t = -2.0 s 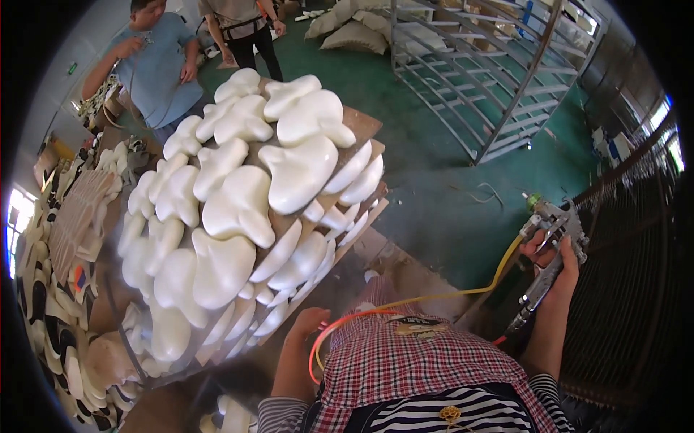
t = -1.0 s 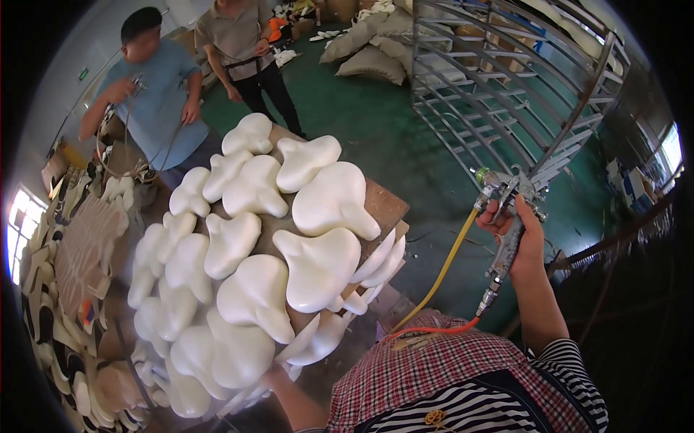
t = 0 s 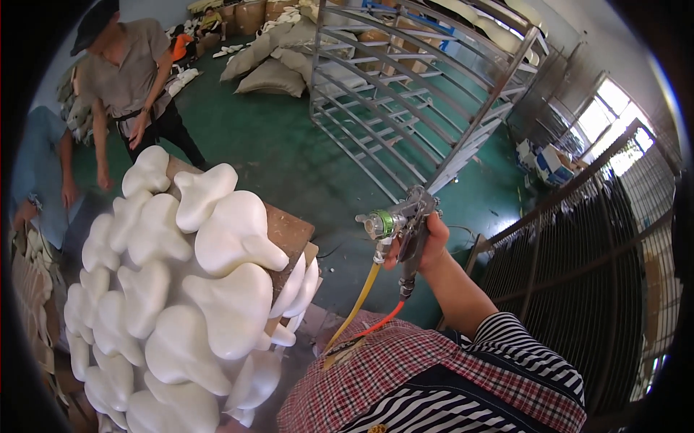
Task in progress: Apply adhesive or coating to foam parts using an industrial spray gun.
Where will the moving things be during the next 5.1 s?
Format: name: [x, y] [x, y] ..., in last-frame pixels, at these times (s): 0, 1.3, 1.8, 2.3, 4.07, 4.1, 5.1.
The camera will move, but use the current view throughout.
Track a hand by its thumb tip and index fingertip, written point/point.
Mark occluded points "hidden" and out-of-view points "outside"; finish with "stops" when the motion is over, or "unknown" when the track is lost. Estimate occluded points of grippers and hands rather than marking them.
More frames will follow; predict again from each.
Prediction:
metal spray gun: [408, 214] [448, 174] [496, 178] [491, 172] [379, 408] [370, 408] [337, 147]
dark board of foam saddles: [173, 298] [251, 191] [252, 99] [292, 92] hidden hidden hidden
yellow and orange hoses: [363, 314] [399, 266] [455, 230] [465, 221] [428, 432] [425, 432] [407, 287]
left hand: [250, 350]/[254, 340] [332, 202]/[348, 169] [290, 174]/[288, 166] [384, 101]/[390, 101] [400, 418]/[400, 394] [394, 417]/[392, 389] [363, 366]/[356, 377]
right hand: [443, 211]/[392, 224] [456, 174]/[437, 169] [503, 182]/[488, 176] [497, 175]/[484, 169] outside outside [340, 173]/[329, 161]

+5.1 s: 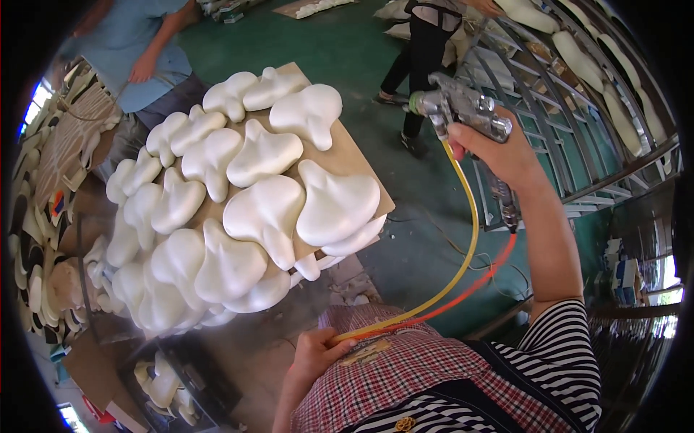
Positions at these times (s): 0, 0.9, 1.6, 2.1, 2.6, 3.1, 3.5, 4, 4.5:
metal spray gun: [461, 108] [479, 112] [493, 245] [499, 333] [517, 347] [517, 349] [486, 346] [319, 269] [273, 262]
yellow and orange hoses: [445, 298] [439, 308] [435, 359] [434, 417] [444, 413] [452, 404] [430, 413] [370, 396] [342, 392]
left hand: [351, 342]/[338, 347] [339, 348]/[326, 352] [332, 372]/[318, 372] [324, 400]/[310, 394] [345, 405]/[330, 400] [353, 405]/[340, 399] [322, 403]/[312, 397] [278, 395]/[266, 390] [260, 391]/[248, 386]
right hand: [451, 136]/[446, 119] [464, 142]/[463, 133] [479, 278]/[475, 257] [477, 363]/[476, 338] [497, 374]/[499, 345] [501, 371]/[504, 341] [466, 368]/[469, 339] [304, 300]/[315, 275] [259, 290]/[279, 274]

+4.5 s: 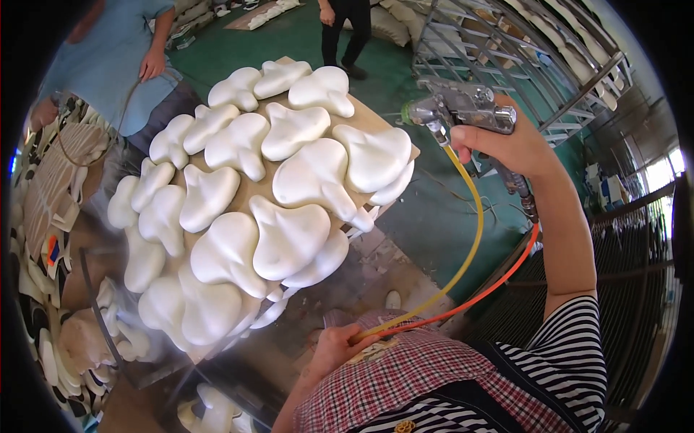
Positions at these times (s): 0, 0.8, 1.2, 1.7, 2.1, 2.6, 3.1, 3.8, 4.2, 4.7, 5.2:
metal spray gun: [463, 108] [481, 124] [508, 216] [535, 227] [554, 229] [541, 268] [528, 296] [367, 206] [313, 189] [312, 235] [399, 340]
yellow and orange hoses: [455, 297] [454, 321] [470, 337] [490, 349] [487, 348] [496, 360] [481, 382] [413, 364] [394, 365] [390, 384] [416, 405]
left hand: [375, 339]/[357, 344] [368, 356]/[352, 356] [376, 366]/[365, 361] [406, 380]/[398, 374] [417, 388]/[409, 384] [408, 392]/[398, 387] [384, 404]/[375, 397] [327, 406]/[319, 402] [310, 404]/[305, 399] [301, 410]/[299, 403] [323, 423]/[318, 417]
right hand: [454, 131]/[455, 126] [463, 155]/[466, 149] [496, 240]/[486, 201] [520, 257]/[514, 236] [538, 257]/[536, 243] [529, 289]/[527, 270] [517, 313]/[514, 303] [355, 243]/[370, 249] [301, 218]/[320, 222] [303, 265]/[321, 268] [383, 359]/[395, 339]

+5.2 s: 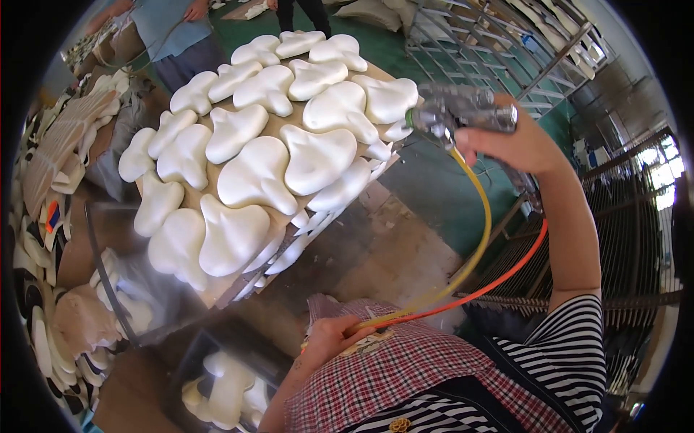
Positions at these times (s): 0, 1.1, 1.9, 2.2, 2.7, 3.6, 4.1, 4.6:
metal spray gun: [463, 114] [520, 157] [506, 165] [478, 212] [434, 176] [460, 193] [474, 216] [379, 320]
yellow and orange hoses: [466, 287] [498, 297] [473, 320] [464, 334] [451, 333] [486, 319] [467, 336] [438, 373]
left hand: [371, 332]/[363, 329] [418, 345]/[411, 342] [388, 367]/[383, 360] [372, 377]/[368, 370] [361, 385]/[356, 380] [395, 374]/[383, 375] [395, 385]/[384, 384] [362, 413]/[354, 407]
right hand: [457, 131]/[458, 126] [515, 184]/[506, 165] [496, 199]/[495, 163] [470, 241]/[465, 223] [427, 220]/[423, 199] [457, 224]/[453, 209] [469, 249]/[464, 234] [379, 344]/[374, 326]

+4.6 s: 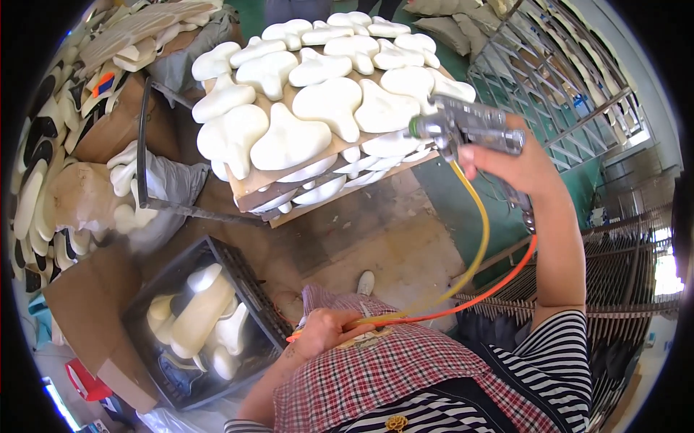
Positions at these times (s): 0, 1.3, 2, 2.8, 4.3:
metal spray gun: [471, 127] [453, 113] [303, 63] [322, 129] [440, 117]
yellow and orange hoses: [461, 297] [441, 320] [401, 298] [417, 301] [452, 278]
left hand: [371, 330]/[361, 327] [339, 341]/[333, 338] [321, 336]/[315, 333] [321, 334]/[316, 331] [373, 285]/[369, 288]
right hand: [466, 149]/[461, 143] [443, 152]/[437, 136] [300, 111]/[307, 102] [317, 154]/[312, 121] [435, 138]/[421, 107]

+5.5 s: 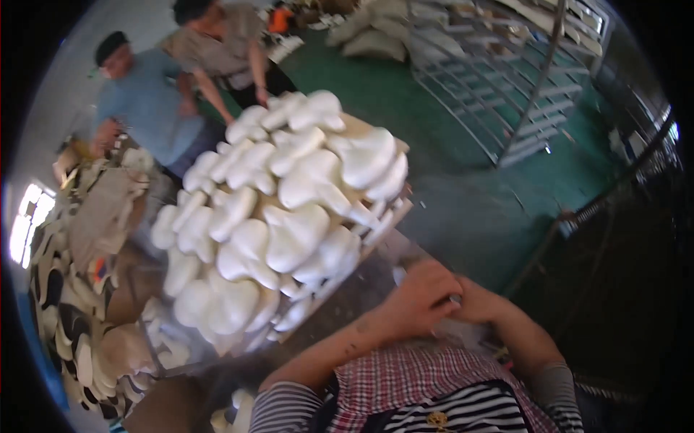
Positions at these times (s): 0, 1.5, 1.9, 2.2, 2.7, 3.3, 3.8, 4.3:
metal spray gun: [453, 300] [493, 98] [473, 81] [473, 84] [489, 87] [553, 120] [550, 120] [494, 100]
tan board of foam saddles: [266, 204] hidden hidden hidden [333, 99] [413, 35] [457, 20] [477, 14]
yellow and orange hoses: hidden [475, 137] [469, 119] [469, 123] [486, 121] [533, 136] [536, 137] [466, 214]
right hand: [439, 314]/[432, 292] [490, 101]/[488, 104] [470, 84]/[467, 85] [470, 87]/[467, 88] [485, 89]/[482, 89] [551, 121]/[549, 122] [550, 122]/[546, 123] [503, 106]/[483, 103]

